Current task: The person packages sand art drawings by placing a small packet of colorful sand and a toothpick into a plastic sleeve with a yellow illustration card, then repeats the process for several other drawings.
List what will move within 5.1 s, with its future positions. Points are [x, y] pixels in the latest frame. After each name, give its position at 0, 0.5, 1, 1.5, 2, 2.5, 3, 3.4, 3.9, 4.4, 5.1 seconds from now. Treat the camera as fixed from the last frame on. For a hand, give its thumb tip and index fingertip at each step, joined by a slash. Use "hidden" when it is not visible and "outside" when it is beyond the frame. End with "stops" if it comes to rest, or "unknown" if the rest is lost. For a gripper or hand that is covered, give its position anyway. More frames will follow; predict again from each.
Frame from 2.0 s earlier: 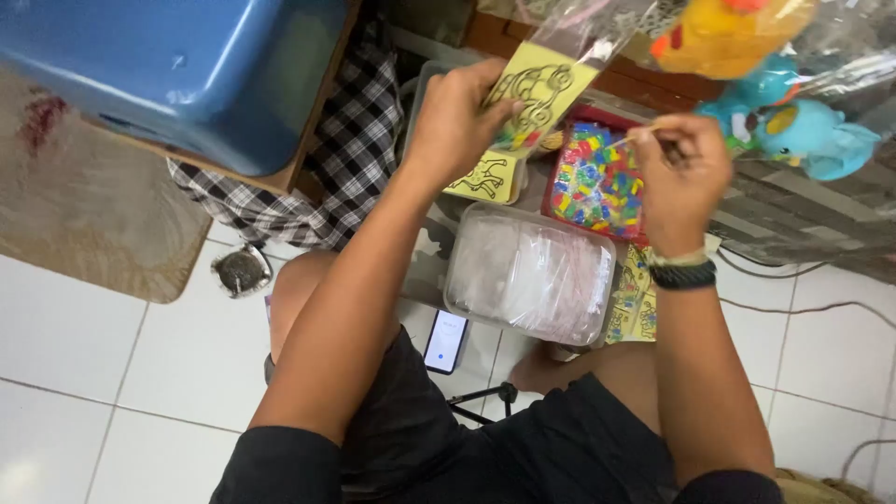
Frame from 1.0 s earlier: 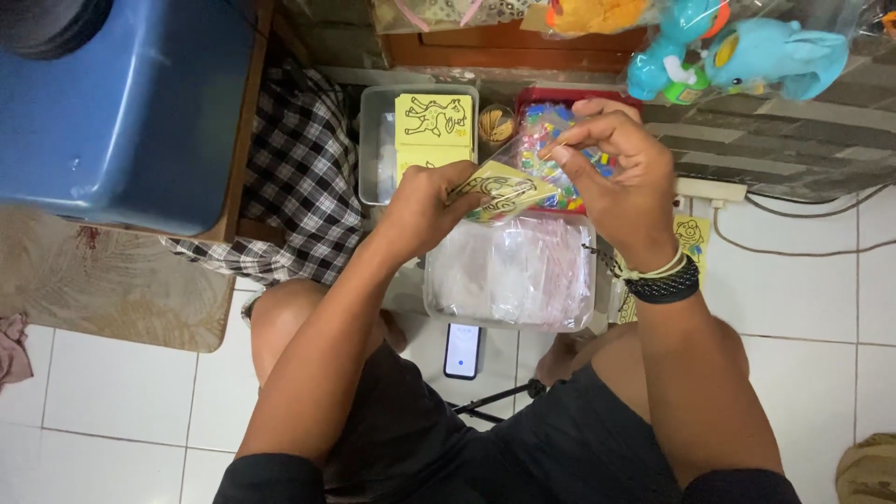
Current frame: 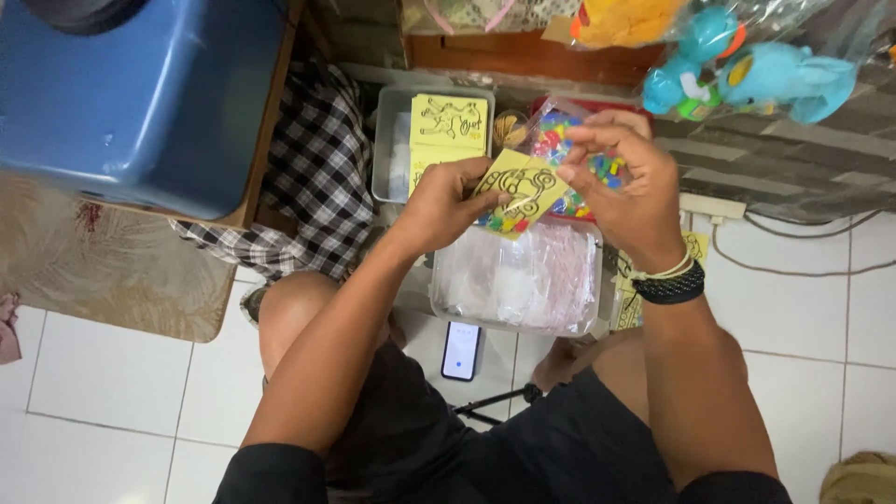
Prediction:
yellow car card in plastic sleeve with sand packet: [518, 190] [517, 186] [518, 180] [518, 184] [514, 180] [529, 180] [524, 179] [503, 175] [501, 172] [507, 186] [513, 175]
left hand: [498, 200]/[506, 189] [496, 192]/[503, 184] [513, 194]/[515, 171] [508, 168]/[514, 162] [494, 149]/[499, 135] [501, 160]/[477, 86] [497, 163]/[508, 145] [485, 153]/[489, 134] [480, 153]/[488, 142] [485, 166]/[486, 156] [480, 159]/[473, 153]
right hand: [562, 174]/[570, 135] [546, 169]/[564, 138] [548, 164]/[555, 166] [553, 160]/[562, 138] [548, 165]/[556, 155] [580, 137]/[570, 150] [580, 134]/[572, 135] [535, 164]/[541, 135] [543, 162]/[547, 153] [545, 159]/[549, 156] [551, 159]/[558, 151]

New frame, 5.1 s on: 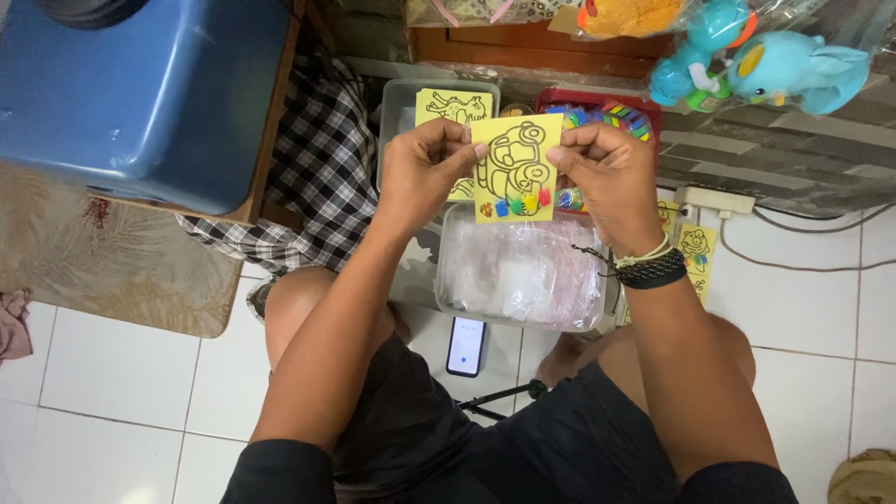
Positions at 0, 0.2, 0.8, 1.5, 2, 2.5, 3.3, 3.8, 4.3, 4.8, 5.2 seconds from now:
yellow car card in plastic sleeve with sand packet: [515, 168] [514, 164] [654, 133] [674, 315] [639, 293] [684, 291] stops
clear plastic sleeve: hidden hidden hidden hidden hidden hidden hidden hidden [509, 255] [525, 232] [525, 214]
left hand: [482, 153]/[475, 146] [480, 144]/[471, 141] [483, 152]/[485, 126] [406, 164]/[405, 150] [418, 173]/[418, 162] [393, 175]/[391, 161] [357, 183]/[351, 169] [472, 243]/[471, 233] [480, 265]/[495, 238] [493, 245]/[499, 238] [513, 199]/[510, 193]
right hand: [554, 152]/[561, 143] [547, 159]/[556, 149] [678, 121]/[696, 111] [676, 319]/[678, 314] [638, 297]/[640, 293] [686, 299]/[690, 296] [685, 294]/[686, 290] [684, 296]/[684, 292] [676, 176]/[672, 159] [553, 215]/[548, 204] [556, 212]/[558, 196]

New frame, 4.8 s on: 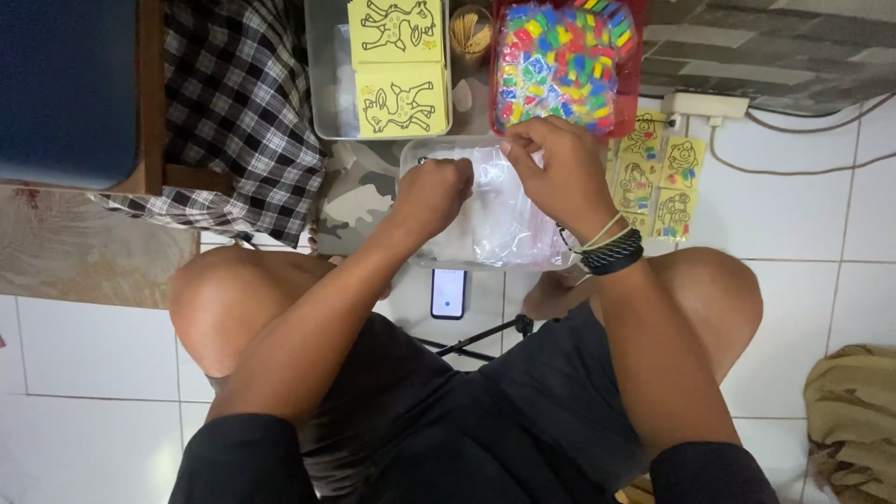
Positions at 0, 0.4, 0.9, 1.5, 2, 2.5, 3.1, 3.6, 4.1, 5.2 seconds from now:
clear plastic sleeve: [489, 175] [471, 153] [486, 157] [471, 136] [317, 21] outside [336, 19] hidden hidden [457, 110]
yellow deer illustration card: [400, 102] [400, 102] [400, 102] [400, 102] [400, 102] [400, 102] [403, 104] [396, 90] [516, 102] [593, 15]
left hand: [459, 193]/[464, 184] [454, 137]/[448, 129] [465, 176]/[478, 167] [466, 168]/[471, 157] [331, 48]/[332, 37] [329, 26]/[324, 11] [327, 22]/[324, 7] [349, 36]/[350, 34] [419, 100]/[420, 100] [465, 141]/[467, 135]
right hand: [513, 151]/[505, 138] [510, 146]/[510, 127] [505, 135]/[508, 122] [490, 155]/[499, 134] [526, 136]/[518, 127] [433, 116]/[438, 75] [461, 79]/[441, 59] [456, 88]/[449, 81] [556, 73]/[581, 100] [659, 16]/outside

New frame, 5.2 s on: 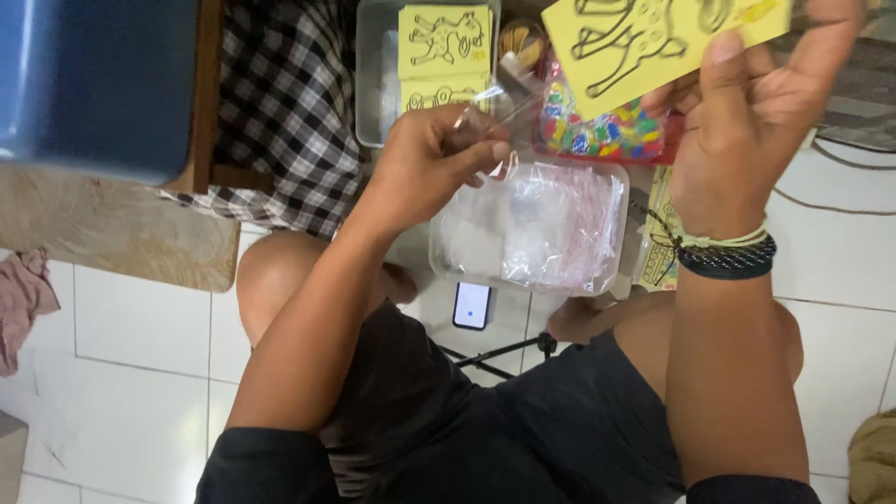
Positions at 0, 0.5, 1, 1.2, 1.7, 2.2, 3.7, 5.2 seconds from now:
clear plastic sleeve: [497, 119] [500, 121] [511, 144] [506, 145] [518, 145] [520, 131] [503, 164] [491, 169]
yellow deer illustration card: [658, 35] [645, 41] [617, 54] [598, 68] [612, 53] [636, 37] [547, 105] [481, 183]
left hand: [503, 152]/[505, 146] [496, 162]/[498, 153] [507, 172]/[513, 160] [508, 171]/[510, 158] [512, 175]/[516, 161] [504, 173]/[507, 162] [505, 171]/[505, 169] [503, 175]/[504, 148]
right hand: [722, 36]/outside [710, 43]/outside [685, 54]/[715, 26] [668, 58]/[695, 31] [682, 61]/[713, 35] [691, 60]/[726, 38] [612, 95]/[637, 66] [524, 157]/[532, 145]

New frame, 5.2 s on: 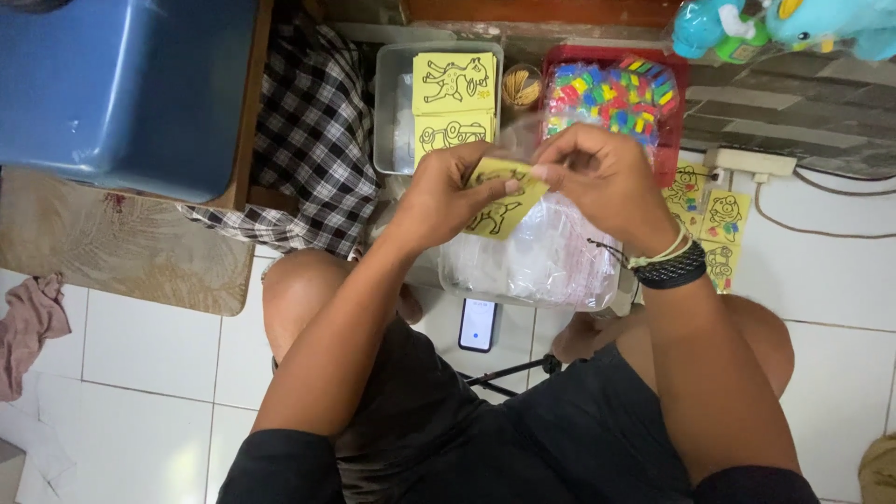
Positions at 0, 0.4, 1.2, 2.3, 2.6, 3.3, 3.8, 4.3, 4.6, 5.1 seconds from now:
clear plastic sleeve: [504, 186] [523, 182] [494, 148] [477, 141] [502, 160] [521, 191] [520, 188] [513, 174] [514, 177] [521, 174]
yellow deer illustration card: [498, 197] [513, 196] [487, 158] [468, 151] [495, 171] [515, 199] [514, 194] [506, 182] [507, 185] [516, 182]
small packet of colorful sand: hidden hidden hidden [639, 104] [623, 104] [551, 170] [547, 170] [528, 152] [533, 165] [521, 195]
left hand: [516, 192]/[517, 168] [502, 194]/[506, 190] [470, 148]/[468, 145] [452, 143]/[448, 139] [481, 164]/[471, 162] [502, 196]/[495, 193] [509, 192]/[505, 184] [496, 178]/[484, 178] [499, 187]/[495, 179] [496, 184]/[497, 179]
right hand: [534, 175]/[542, 165] [547, 164]/[547, 156] [605, 115]/[602, 111] [637, 110]/[637, 94] [645, 107]/[656, 93] [562, 167]/[558, 160] [551, 174]/[554, 161] [551, 176]/[558, 127] [558, 157]/[559, 149] [555, 153]/[560, 149]

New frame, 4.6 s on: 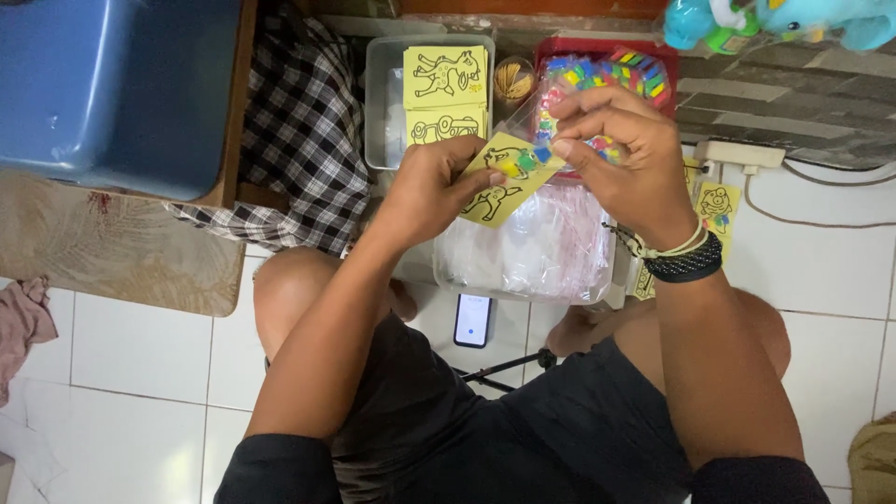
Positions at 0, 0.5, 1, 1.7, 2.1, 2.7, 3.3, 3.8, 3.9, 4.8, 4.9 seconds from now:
clear plastic sleeve: [512, 171] [520, 167] [520, 150] [513, 138] [515, 140] [512, 176] [425, 83] [408, 71] [402, 72] [431, 91] [447, 101]
yellow deer illustration card: [505, 179] [514, 176] [515, 163] [508, 159] [510, 160] [508, 192] [425, 94] [409, 88] [402, 87] [427, 109] [442, 120]
small packet of colorful sand: [532, 158] [520, 189] [526, 180] [537, 165] [526, 168] [525, 215] [442, 114] [422, 107] [413, 107] [437, 128] [449, 137]
left hand: [497, 181]/[493, 172] [494, 178]/[495, 172] [493, 164]/[498, 156] [482, 130]/[490, 147] [480, 126]/[494, 141] [499, 168]/[506, 158] [404, 68]/[400, 52] [393, 65]/[386, 43] [388, 70]/[379, 46] [411, 87]/[405, 73] [426, 101]/[420, 87]
right hand: [557, 150]/[559, 142] [555, 146]/[560, 142] [569, 131]/[570, 123] [549, 134]/[546, 140] [561, 119]/[551, 132] [561, 127]/[571, 106] [588, 87]/[578, 79] [528, 72]/[536, 62] [530, 75]/[545, 68] [603, 75]/[602, 68] [618, 77]/[617, 68]

